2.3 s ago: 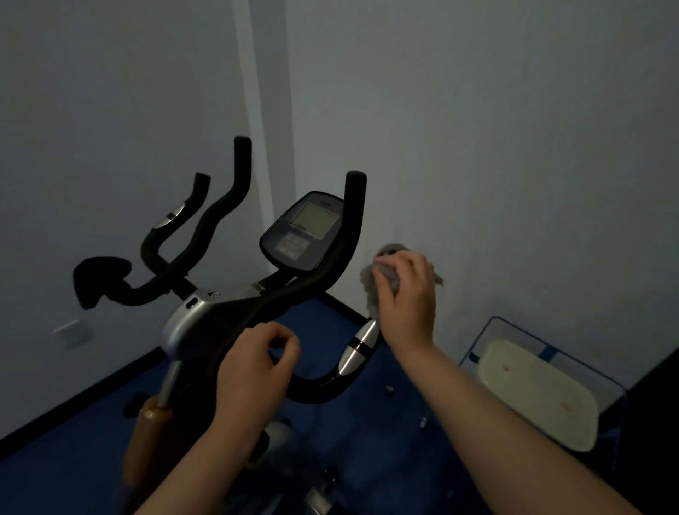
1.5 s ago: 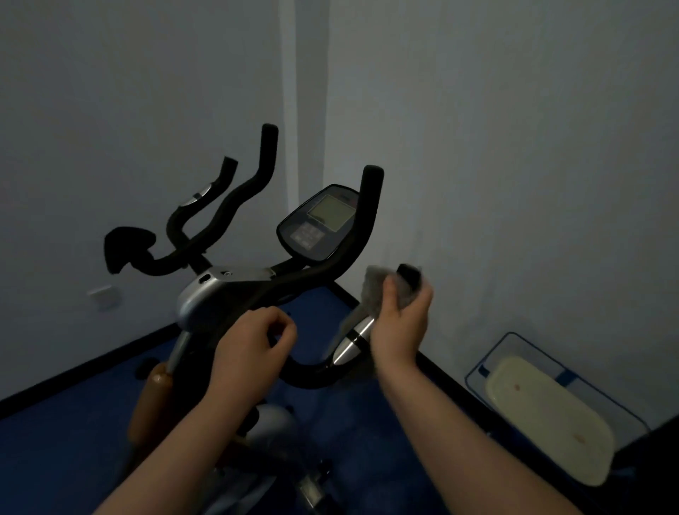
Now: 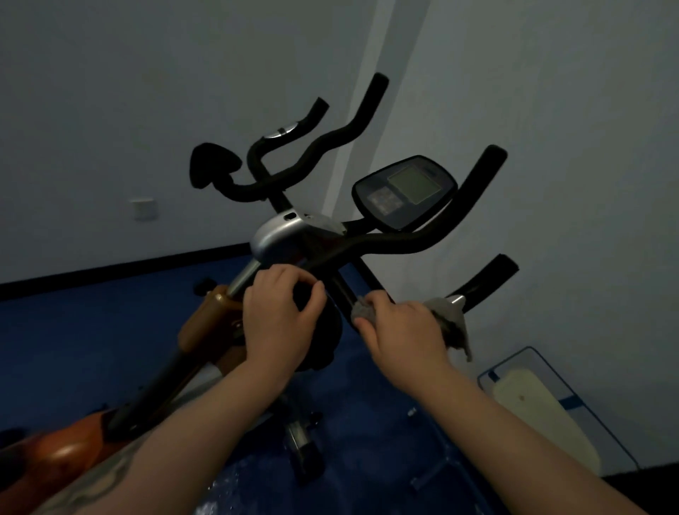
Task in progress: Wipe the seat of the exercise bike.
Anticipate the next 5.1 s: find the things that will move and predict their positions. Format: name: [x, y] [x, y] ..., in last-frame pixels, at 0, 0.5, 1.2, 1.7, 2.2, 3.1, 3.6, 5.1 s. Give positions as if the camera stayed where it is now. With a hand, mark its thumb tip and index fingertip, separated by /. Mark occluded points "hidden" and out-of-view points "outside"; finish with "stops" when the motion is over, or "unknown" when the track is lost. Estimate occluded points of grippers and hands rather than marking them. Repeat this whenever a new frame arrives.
gray cleaning cloth: [430, 316] [386, 301] [437, 305] [458, 280] [478, 260] [451, 302] [421, 308] [389, 251]
left hand: [319, 286]/[314, 289] [317, 284]/[312, 290] [316, 286]/[315, 292] [320, 288]/[321, 295] [362, 280]/[359, 287] [309, 272]/[300, 275] [283, 266]/[295, 273] [331, 218]/[340, 213]
right hand: [355, 314]/[364, 299] [335, 298]/[330, 275] [389, 306]/[393, 316] [445, 291]/[443, 273] [511, 242]/[499, 248] [406, 327]/[387, 303] [347, 303]/[354, 296] [396, 234]/[394, 216]

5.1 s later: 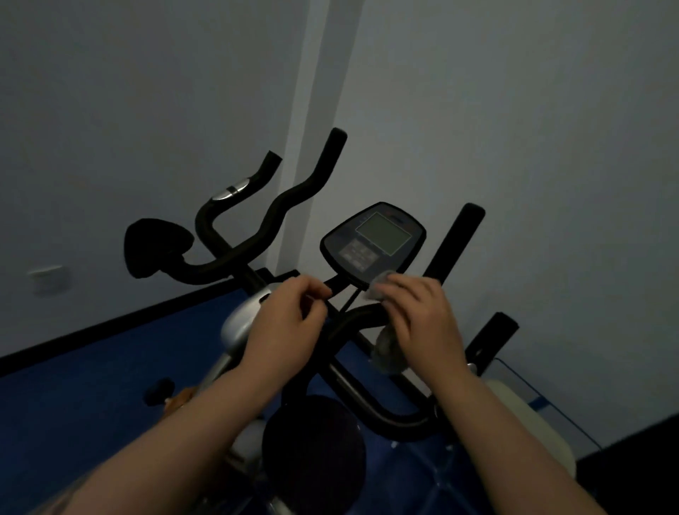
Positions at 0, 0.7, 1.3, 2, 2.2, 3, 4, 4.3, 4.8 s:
gray cleaning cloth: [387, 324] [438, 278] [439, 290] [436, 282] [438, 286] [422, 340] outside outside outside
left hand: [320, 300]/[333, 295] [375, 289]/[366, 312] [375, 290]/[362, 317] [375, 289]/[363, 318] [374, 290]/[363, 318] [372, 291]/[376, 301] outside outside unknown
right hand: [390, 304]/[385, 285] [435, 271]/[433, 247] [430, 271]/[443, 253] [440, 271]/[441, 253] [440, 273]/[435, 255] [428, 297]/[419, 293] outside outside outside

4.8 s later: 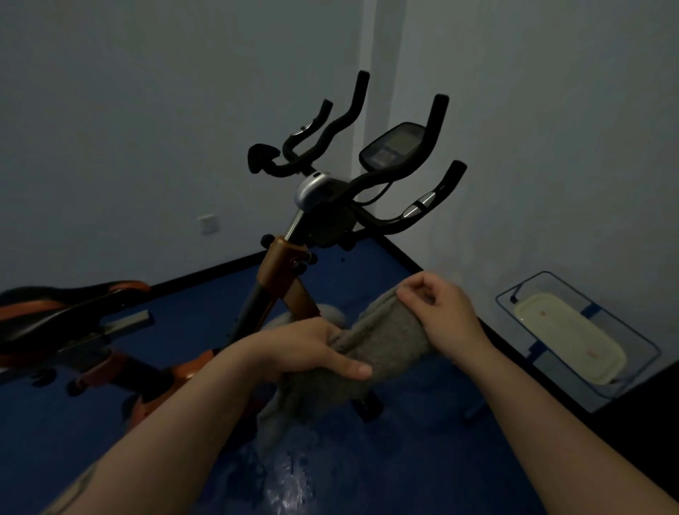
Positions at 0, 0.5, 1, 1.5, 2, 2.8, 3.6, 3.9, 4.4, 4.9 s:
gray cleaning cloth: [355, 356] [339, 370] [356, 389] [334, 415] [89, 466] outside outside [13, 324] [9, 317] [3, 329]
left hand: [374, 372]/[363, 367] [373, 345]/[373, 347] [342, 344]/[332, 338] [321, 406]/[311, 399] outside/[125, 449] outside outside outside outside outside
right hand: [396, 289]/[396, 292] [368, 365]/[374, 354] [377, 348]/[389, 351] [353, 353]/[363, 353] [115, 415]/[108, 433] outside outside outside outside/[9, 309] outside/[28, 308]

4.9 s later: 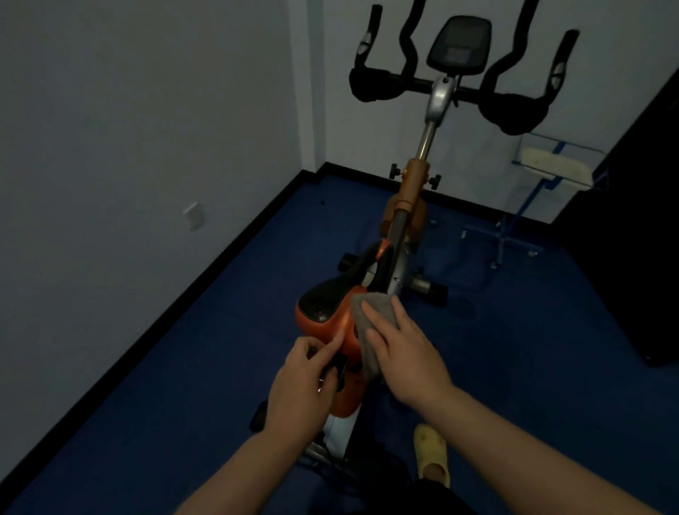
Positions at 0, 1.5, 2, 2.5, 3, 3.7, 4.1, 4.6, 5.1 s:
gray cleaning cloth: [373, 324] [380, 298] [388, 278] [384, 304] [383, 304] [377, 284] [381, 258] [379, 257] [364, 272]
left hand: [336, 369]/[343, 328] [349, 314]/[342, 327] [351, 318]/[347, 333] [347, 337]/[355, 336] [349, 337]/[331, 344] [357, 315]/[330, 330] [355, 315]/[327, 330] [362, 317]/[342, 330] [374, 323]/[352, 336]
right hand: [372, 325]/[367, 296] [370, 298]/[376, 264] [383, 290]/[357, 269] [387, 335]/[357, 315] [380, 314]/[354, 291] [368, 269]/[383, 245] [372, 249]/[361, 240] [366, 248]/[358, 260] [348, 262]/[337, 265]

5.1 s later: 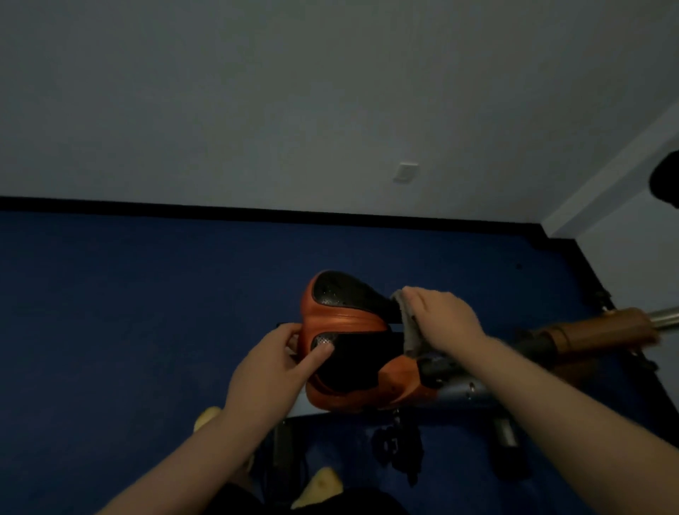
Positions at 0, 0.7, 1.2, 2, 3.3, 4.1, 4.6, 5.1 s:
gray cleaning cloth: [414, 322] [379, 316] [358, 310] [324, 311] [331, 305] [330, 312] [370, 307] [350, 334]
left hand: [330, 345]/[317, 334] [328, 349]/[321, 325] [325, 353]/[306, 327] [321, 348]/[302, 358] [349, 350]/[315, 344] [344, 354]/[316, 313] [330, 351]/[316, 259] [310, 347]/[360, 281]
right hand: [409, 297]/[403, 291] [369, 282]/[368, 272] [349, 276]/[339, 262] [284, 280]/[294, 285] [303, 275]/[300, 287] [303, 283]/[299, 281] [360, 282]/[361, 263] [321, 335]/[353, 309]

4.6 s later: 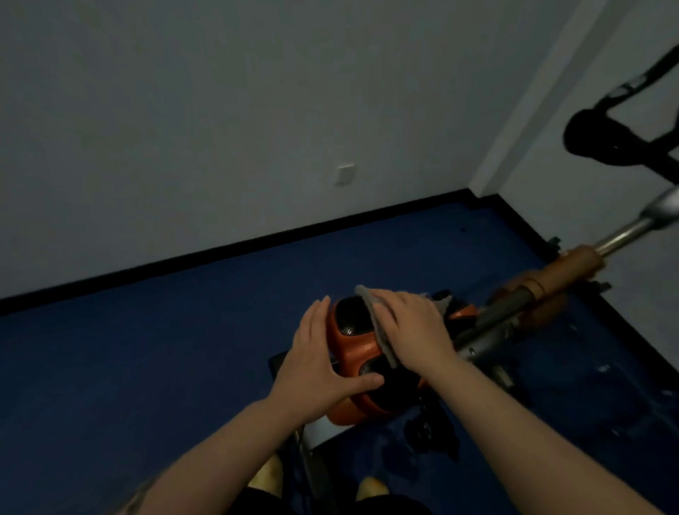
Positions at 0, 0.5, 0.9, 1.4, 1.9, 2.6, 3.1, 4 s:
gray cleaning cloth: [393, 322] [395, 356] [398, 350] [411, 342] [416, 341] [436, 329] [454, 316] [428, 318]
left hand: [385, 380]/[328, 294] [361, 382]/[378, 301] [381, 319]/[407, 308] [389, 304]/[404, 297] [391, 305]/[404, 298] [397, 304]/[406, 302] [387, 296]/[391, 302] [370, 302]/[368, 294]
right hand: [377, 302]/[368, 283] [369, 368]/[387, 332] [385, 353]/[403, 322] [397, 333]/[426, 316] [409, 336]/[451, 329] [429, 317]/[470, 306] [450, 301]/[475, 291] [411, 300]/[399, 289]

